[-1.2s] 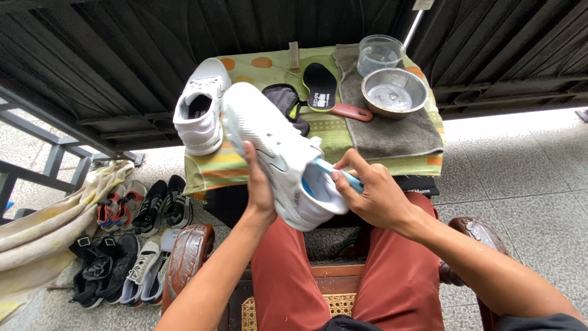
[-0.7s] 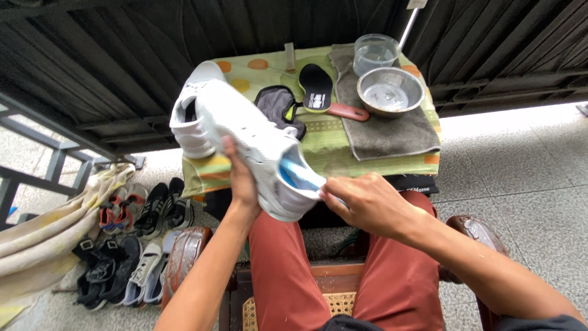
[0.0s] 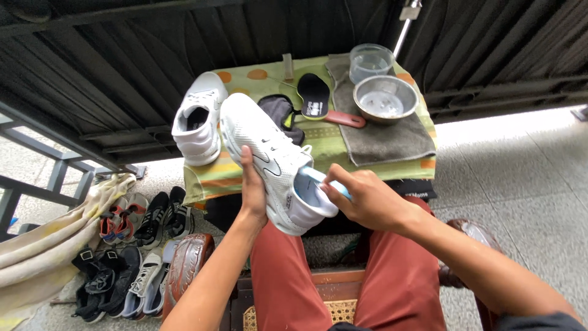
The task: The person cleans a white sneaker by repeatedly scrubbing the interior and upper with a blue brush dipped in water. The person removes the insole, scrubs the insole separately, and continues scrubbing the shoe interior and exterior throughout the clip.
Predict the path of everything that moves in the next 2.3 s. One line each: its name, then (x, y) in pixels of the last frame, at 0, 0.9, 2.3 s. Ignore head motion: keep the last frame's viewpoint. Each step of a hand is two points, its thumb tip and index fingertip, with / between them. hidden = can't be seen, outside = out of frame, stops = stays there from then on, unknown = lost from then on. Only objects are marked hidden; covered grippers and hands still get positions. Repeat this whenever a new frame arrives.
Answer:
white sneaker: (274, 165) (255, 154) (290, 168)
blue and white brush: (329, 183) (315, 181) (340, 177)
left hand: (241, 140)/(267, 137) (224, 128)/(258, 120) (269, 135)/(295, 133)
right hand: (325, 190)/(328, 185) (326, 191)/(328, 187) (338, 185)/(343, 180)

